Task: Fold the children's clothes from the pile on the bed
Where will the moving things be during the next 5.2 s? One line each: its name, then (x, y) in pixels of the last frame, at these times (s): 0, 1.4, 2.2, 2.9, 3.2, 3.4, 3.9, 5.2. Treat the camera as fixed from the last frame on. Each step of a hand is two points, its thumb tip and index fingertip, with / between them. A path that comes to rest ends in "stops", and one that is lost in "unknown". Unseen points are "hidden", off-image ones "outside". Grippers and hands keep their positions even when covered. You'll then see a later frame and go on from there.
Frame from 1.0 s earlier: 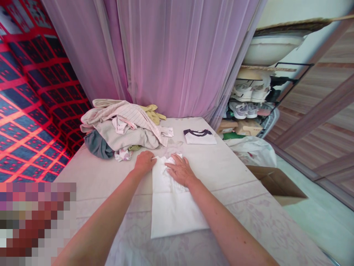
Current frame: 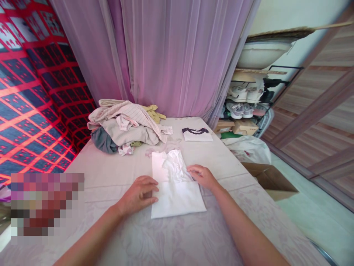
left hand: (156, 198)/(158, 191) (154, 184)/(157, 176) (163, 179)/(162, 169) (163, 180)/(162, 169) (163, 179)/(161, 169) (163, 179)/(162, 168) (153, 193)/(155, 193) (156, 211)/(162, 203)
right hand: (190, 172)/(185, 172) (192, 169)/(190, 171) (184, 154)/(185, 158) (180, 152)/(180, 153) (184, 151)/(184, 150) (180, 155)/(180, 148) (204, 192)/(197, 192) (201, 203)/(193, 196)

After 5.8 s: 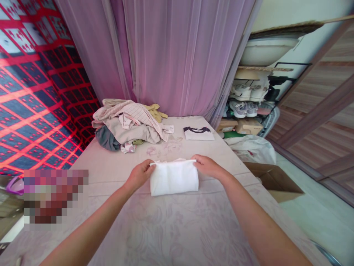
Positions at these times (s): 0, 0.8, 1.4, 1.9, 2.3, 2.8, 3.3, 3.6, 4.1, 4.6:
left hand: (154, 167)/(155, 169) (154, 161)/(154, 161) (156, 178)/(153, 179) (153, 174)/(152, 173) (156, 194)/(163, 179) (150, 163)/(152, 166) (154, 171)/(155, 164) (160, 179)/(159, 169) (153, 173)/(153, 166) (166, 174)/(166, 167)
right hand: (195, 164)/(190, 164) (197, 162)/(194, 160) (193, 172)/(192, 175) (193, 170)/(193, 175) (195, 185)/(186, 175) (196, 162)/(191, 163) (195, 168)/(193, 172) (187, 173)/(188, 176) (188, 169)/(189, 172) (188, 164)/(189, 162)

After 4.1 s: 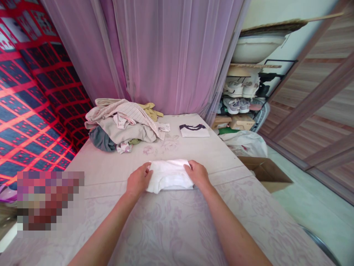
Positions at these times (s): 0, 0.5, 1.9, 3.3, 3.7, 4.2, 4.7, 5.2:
white child's shirt: (169, 176) (172, 175) (169, 176) (172, 162) (176, 173) (179, 175) (179, 200) (180, 198)
left hand: (151, 172)/(150, 165) (164, 172)/(164, 165) (151, 178)/(147, 180) (155, 157)/(151, 149) (152, 163)/(147, 159) (159, 165)/(161, 166) (163, 164)/(164, 166) (171, 163)/(170, 161)
right hand: (185, 166)/(186, 169) (185, 162)/(186, 159) (178, 165)/(177, 162) (188, 154)/(191, 150) (196, 163)/(198, 159) (197, 169)/(196, 167) (200, 163)/(200, 165) (197, 163)/(197, 163)

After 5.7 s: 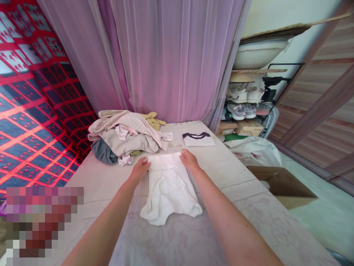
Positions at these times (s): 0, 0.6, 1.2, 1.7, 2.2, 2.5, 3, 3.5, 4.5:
left hand: (152, 161)/(149, 157) (147, 173)/(147, 166) (151, 163)/(152, 163) (152, 175)/(152, 171) (157, 173)/(158, 172) (157, 171)/(158, 172) (147, 163)/(148, 164) (148, 161)/(151, 158) (161, 168)/(162, 160)
right hand: (181, 156)/(180, 151) (188, 167)/(186, 163) (183, 159)/(181, 158) (184, 172)/(179, 163) (180, 167)/(177, 168) (179, 169)/(176, 169) (178, 171)/(177, 170) (179, 168)/(179, 170) (174, 163)/(173, 156)

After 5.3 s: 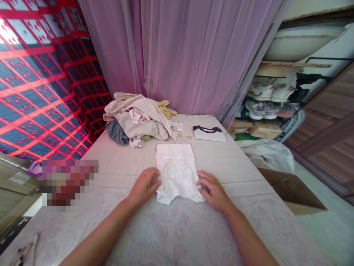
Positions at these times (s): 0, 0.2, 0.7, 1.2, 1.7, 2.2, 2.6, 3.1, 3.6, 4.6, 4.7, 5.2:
left hand: (159, 182)/(162, 178) (157, 187)/(160, 188) (157, 202)/(165, 193) (160, 193)/(166, 186) (160, 195)/(166, 193) (159, 203)/(164, 198) (159, 205)/(155, 205) (158, 173)/(162, 171) (157, 175)/(162, 169) (162, 183)/(164, 184) (161, 187)/(167, 187) (155, 202)/(165, 192)
right hand: (202, 188)/(197, 186) (197, 186)/(195, 184) (173, 193)/(173, 197) (198, 186)/(188, 184) (205, 192)/(197, 189) (187, 171)/(179, 170) (168, 168)/(162, 171) (167, 165)/(168, 163) (171, 165)/(169, 163) (181, 171)/(172, 168) (193, 172)/(184, 171) (207, 196)/(197, 191)

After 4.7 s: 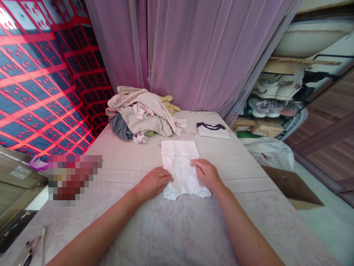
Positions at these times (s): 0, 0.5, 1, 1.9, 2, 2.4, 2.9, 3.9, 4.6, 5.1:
white child's shirt: (183, 171) (184, 171) (184, 168) (179, 150) (178, 150) (178, 150) (179, 151) (179, 151) (211, 121) (213, 128)
left hand: (167, 183)/(173, 182) (161, 197)/(171, 187) (168, 191)/(171, 190) (164, 138)/(165, 141) (163, 139)/(164, 142) (162, 139)/(163, 138) (179, 151)/(175, 143) (165, 150)/(161, 150) (197, 118)/(193, 111) (203, 128)/(203, 123)
right hand: (198, 168)/(189, 167) (212, 192)/(203, 187) (209, 183)/(201, 180) (193, 139)/(192, 142) (193, 139)/(192, 140) (192, 140)/(193, 137) (183, 148)/(184, 142) (193, 152)/(195, 154) (227, 123)/(230, 118) (228, 128)/(231, 126)

